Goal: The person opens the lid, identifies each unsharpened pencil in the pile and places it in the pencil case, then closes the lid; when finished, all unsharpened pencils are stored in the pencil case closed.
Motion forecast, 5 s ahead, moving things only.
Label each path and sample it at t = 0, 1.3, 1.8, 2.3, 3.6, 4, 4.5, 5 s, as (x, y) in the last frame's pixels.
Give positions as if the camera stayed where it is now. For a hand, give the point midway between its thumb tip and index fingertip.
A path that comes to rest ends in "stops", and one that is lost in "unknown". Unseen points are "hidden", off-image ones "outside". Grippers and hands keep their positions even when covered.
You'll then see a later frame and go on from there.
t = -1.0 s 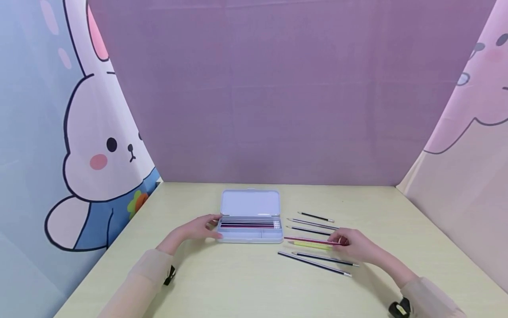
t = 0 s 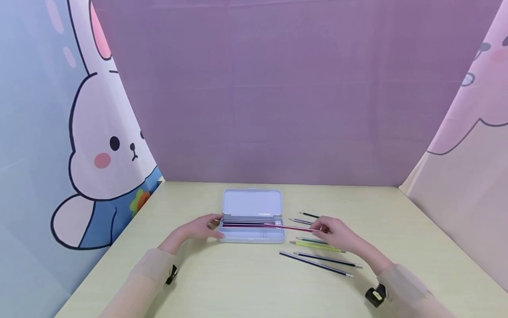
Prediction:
red unsharpened pencil: (291, 228) (273, 218) (264, 216) (258, 217) (251, 221) stops
right hand: (311, 233) (289, 221) (280, 218) (275, 217) (263, 218) (264, 217) (267, 216) (277, 214)

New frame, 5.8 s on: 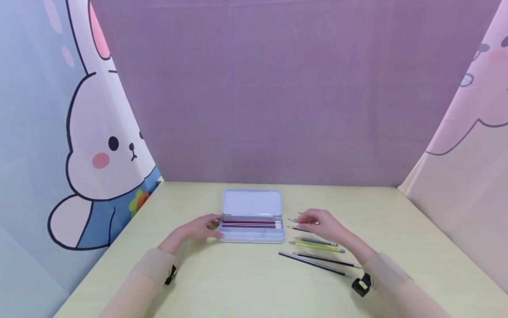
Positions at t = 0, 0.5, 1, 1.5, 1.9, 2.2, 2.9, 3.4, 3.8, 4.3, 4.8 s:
dark blue unsharpened pencil: (315, 264) (315, 264) (315, 264) (315, 264) (318, 267) (316, 269) (316, 267) (313, 253) (300, 239) (284, 227) (269, 219)
right hand: (297, 225) (312, 235) (321, 254) (327, 269) (328, 273) (329, 273) (330, 268) (328, 253) (317, 240) (301, 230) (286, 222)

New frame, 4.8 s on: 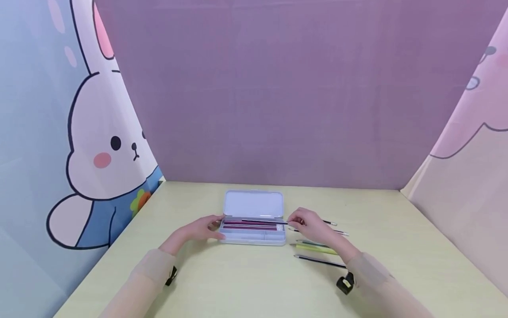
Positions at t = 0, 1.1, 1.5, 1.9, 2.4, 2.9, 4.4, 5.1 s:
dark blue unsharpened pencil: (271, 222) (254, 225) (251, 224) (251, 225) (251, 226) (251, 226) (251, 226) hidden
right hand: (287, 225) (265, 225) (262, 225) (262, 225) (264, 216) (269, 201) (278, 202) (273, 226)

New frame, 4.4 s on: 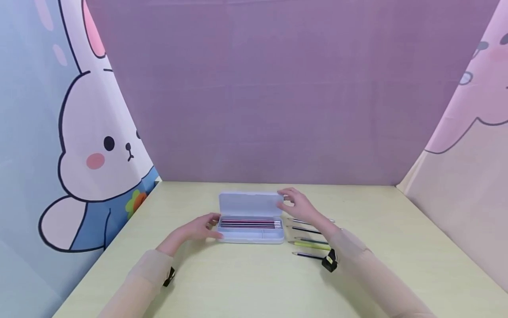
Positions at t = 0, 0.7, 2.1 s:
right hand: (275, 199) (271, 222) (269, 226)

